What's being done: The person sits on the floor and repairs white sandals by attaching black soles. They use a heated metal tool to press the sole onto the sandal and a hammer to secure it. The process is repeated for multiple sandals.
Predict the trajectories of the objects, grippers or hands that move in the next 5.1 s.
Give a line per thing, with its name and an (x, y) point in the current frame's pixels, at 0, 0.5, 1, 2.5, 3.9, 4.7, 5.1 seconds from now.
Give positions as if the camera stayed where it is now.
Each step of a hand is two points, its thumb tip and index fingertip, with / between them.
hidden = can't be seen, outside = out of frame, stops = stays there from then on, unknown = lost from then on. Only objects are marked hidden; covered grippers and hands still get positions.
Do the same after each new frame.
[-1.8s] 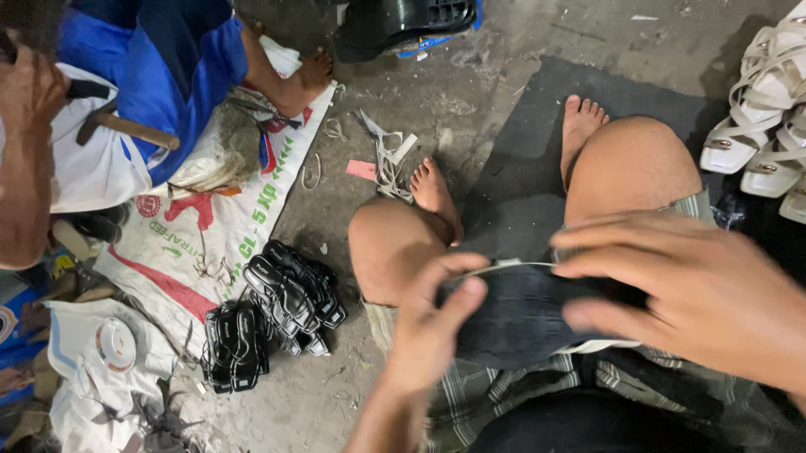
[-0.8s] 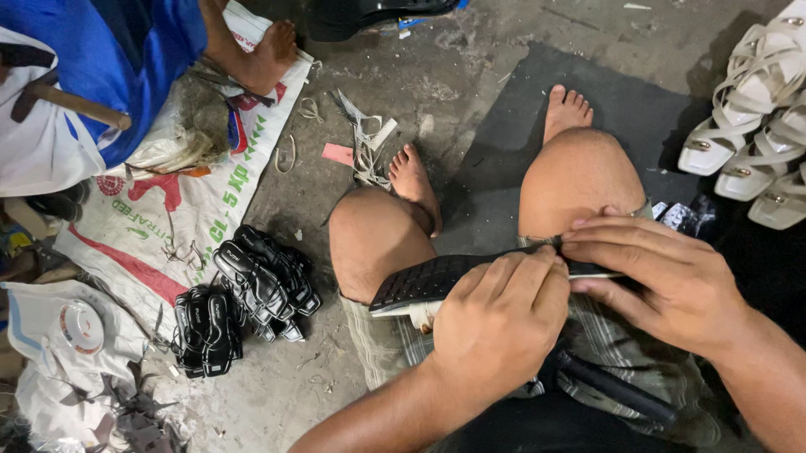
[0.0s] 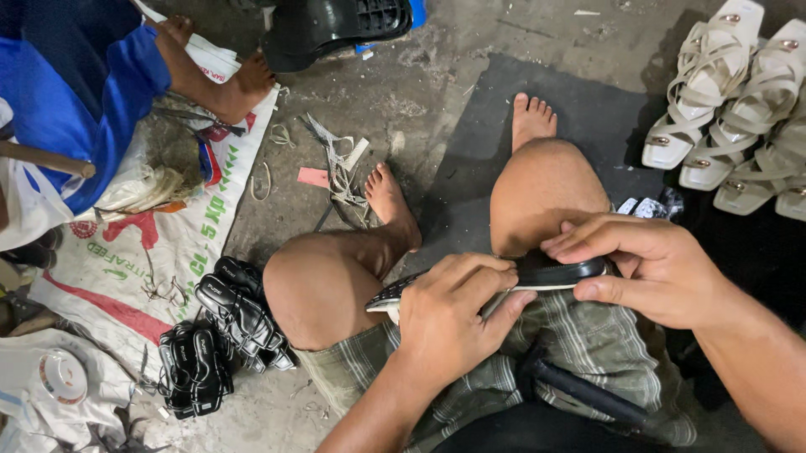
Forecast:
white strappy sandal with black sole: (506, 279) (623, 367) (617, 380) (523, 305) (451, 257) (440, 286) (464, 321)
left hand: (530, 299)/(511, 284) (636, 413)/(599, 375) outside/(548, 445) (508, 382)/(480, 355) (411, 301)/(385, 272) (415, 294)/(428, 271) (402, 314)/(412, 278)
right hand: (584, 292)/(570, 262) (786, 445)/(752, 371) outside/(614, 430) (519, 349)/(517, 322) (529, 300)/(549, 249) (487, 311)/(497, 287) (515, 321)/(520, 309)

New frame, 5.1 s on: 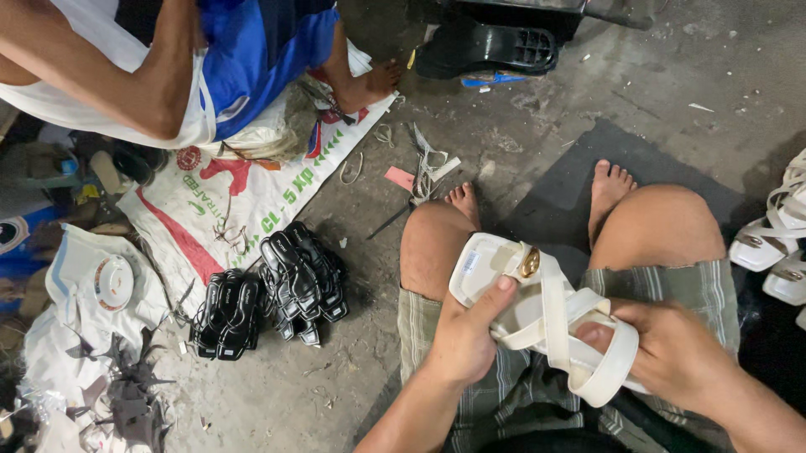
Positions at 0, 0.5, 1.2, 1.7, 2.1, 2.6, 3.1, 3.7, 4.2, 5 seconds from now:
white strappy sandal with black sole: (548, 315) (561, 322) (615, 11) outside outside (517, 310) (534, 373) (549, 351) (545, 346) (552, 359)
black-handled hammer: hidden hidden hidden hidden hidden (642, 416) (690, 436) outside outside (651, 409)
left hand: (508, 282)/(519, 257) (488, 279)/(533, 255) (562, 139)/(536, 120) (598, 142)/(573, 125) (558, 110)/(513, 81) (523, 260)/(477, 160) (551, 410)/(522, 292) (550, 422)/(532, 280) (551, 424)/(533, 284) (547, 402)/(535, 279)
right hand: (590, 332)/(591, 326) (606, 333)/(620, 336) (645, 108)/(682, 64) outside (606, 58)/(632, 37) (623, 376)/(608, 350) (645, 426)/(651, 369) (601, 448)/(599, 429) outside/(589, 429) (594, 417)/(589, 399)

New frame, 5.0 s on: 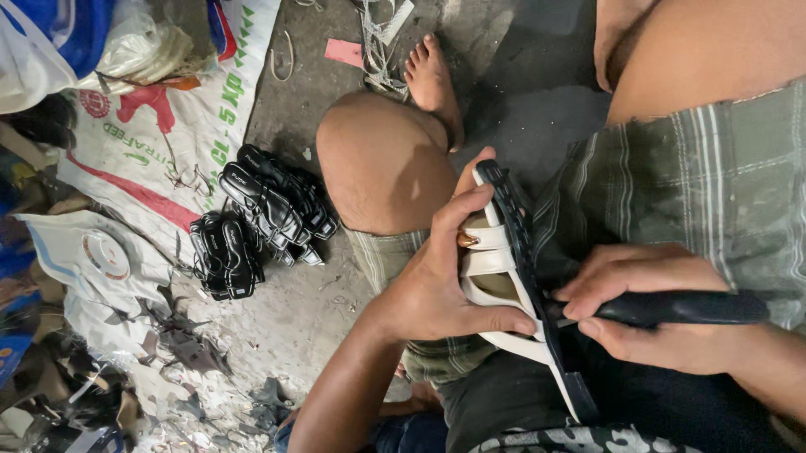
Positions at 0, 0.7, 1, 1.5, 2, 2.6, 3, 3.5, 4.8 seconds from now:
white strappy sandal with black sole: (523, 287) (518, 302) (517, 310) (509, 279) (541, 278) (562, 305) (574, 324) (558, 315) (572, 307)
black-handled hammer: (661, 308) (661, 295) (670, 272) (704, 260) (729, 306) (764, 328) (793, 349) outside (751, 372)
left hand: (528, 332)/(480, 190) (515, 292)/(456, 165) (509, 291)/(473, 180) (528, 284)/(453, 156) (565, 311)/(523, 207) (592, 353)/(572, 266) (589, 343)/(576, 283) (621, 391)/(596, 202) (598, 372)/(624, 304)
right hand: (589, 331)/(581, 313) (574, 308)/(572, 292) (587, 295)/(578, 278) (607, 287)/(595, 269) (629, 311)/(623, 293) (681, 341)/(652, 329) (691, 357)/(670, 335) (723, 372)/(702, 353) (663, 377)/(658, 366)

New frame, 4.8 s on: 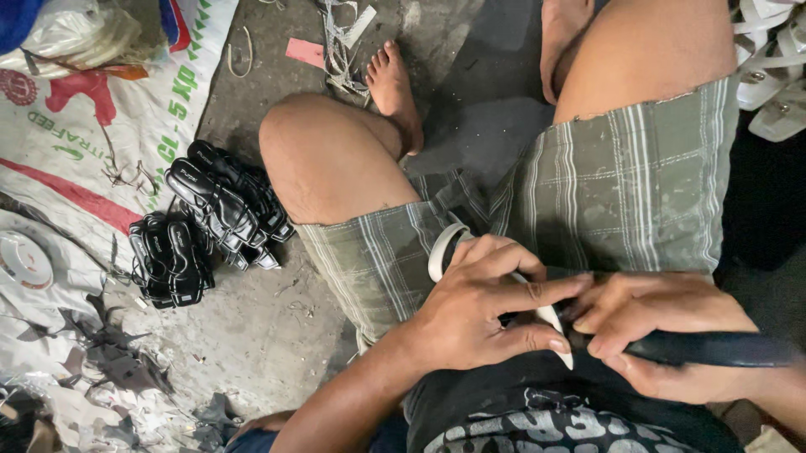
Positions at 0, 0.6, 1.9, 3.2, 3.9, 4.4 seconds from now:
white strappy sandal with black sole: (529, 292) (528, 300) (504, 244) (529, 297) (550, 308) (556, 321)
black-handled hammer: (686, 347) (688, 311) (669, 338) (677, 287) (680, 309) (684, 292)
left hand: (553, 354)/(576, 287) (569, 355)/(569, 238) (540, 334)/(500, 197) (519, 301)/(480, 177) (537, 310)/(508, 207) (533, 299)/(507, 209)
right hand: (611, 358)/(606, 347) (606, 344)/(589, 319) (597, 347)/(587, 328) (603, 331)/(594, 313) (610, 331)/(600, 314) (610, 325)/(600, 300)

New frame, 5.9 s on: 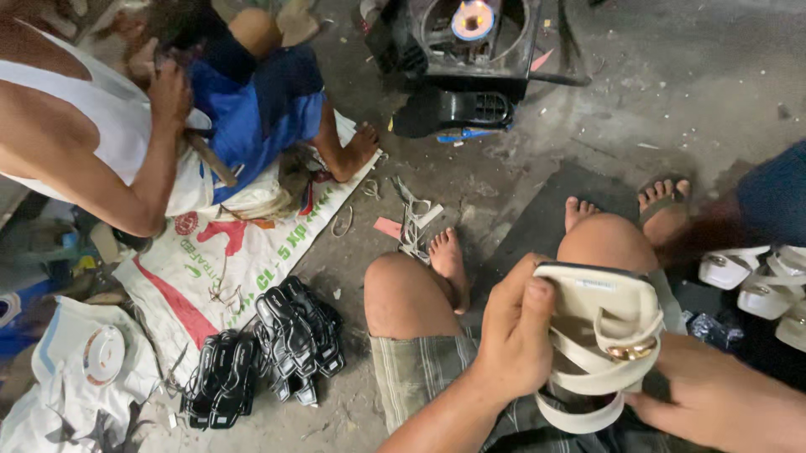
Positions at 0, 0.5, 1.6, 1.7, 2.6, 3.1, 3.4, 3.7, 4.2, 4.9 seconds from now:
white strappy sandal with black sole: (597, 342) (654, 368) (585, 270) (611, 257) (613, 252) (617, 248) (694, 251) (715, 242) (727, 232) (744, 206)
left hand: (545, 276)/(557, 293) (607, 353)/(619, 332) (530, 236)/(540, 218) (544, 220)/(539, 200) (574, 217)/(565, 201) (570, 217)/(564, 200) (578, 216)/(571, 199) (581, 215)/(572, 197) (580, 218)/(575, 198) (565, 197)/(551, 177)
right hand: (627, 387)/(602, 341) (804, 301)/(678, 340) (699, 295)/(678, 283) (744, 281)/(715, 275) (601, 298)/(594, 303) (618, 243)/(605, 254) (676, 257)/(694, 267) (695, 243)/(727, 252) (716, 226)/(754, 232) (637, 252)/(637, 251)

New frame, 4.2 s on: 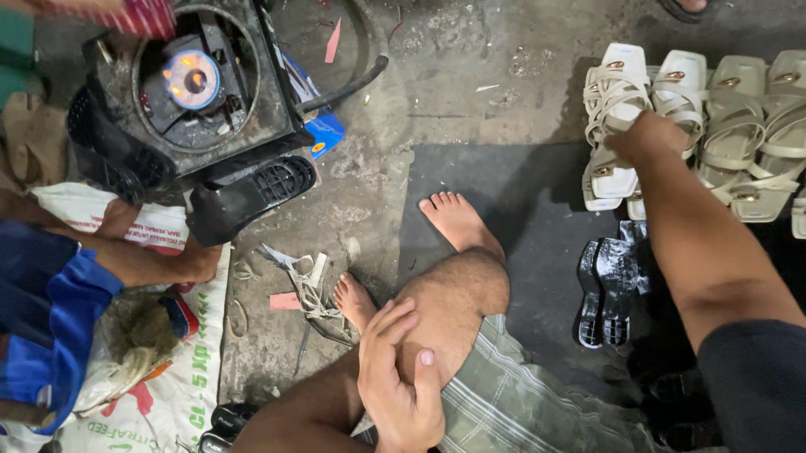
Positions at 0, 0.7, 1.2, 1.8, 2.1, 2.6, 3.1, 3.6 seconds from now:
loose black rubber sole: (252, 198) (252, 198) (264, 195) (269, 193) (264, 195) (222, 185) (207, 60) (257, 102)
left hand: (426, 349)/(413, 315) (396, 336)/(374, 297) (248, 220)/(231, 223) (261, 228)/(230, 232) (231, 230)/(261, 243) (175, 223)/(177, 210) (230, 184)/(210, 174) (260, 193)/(215, 163)
right hand: (604, 144)/(643, 131) (532, 246)/(533, 237) (276, 228)/(266, 187) (291, 214)/(271, 186) (289, 197)/(263, 189) (246, 214)/(222, 173) (234, 80)/outside (282, 112)/(213, 34)

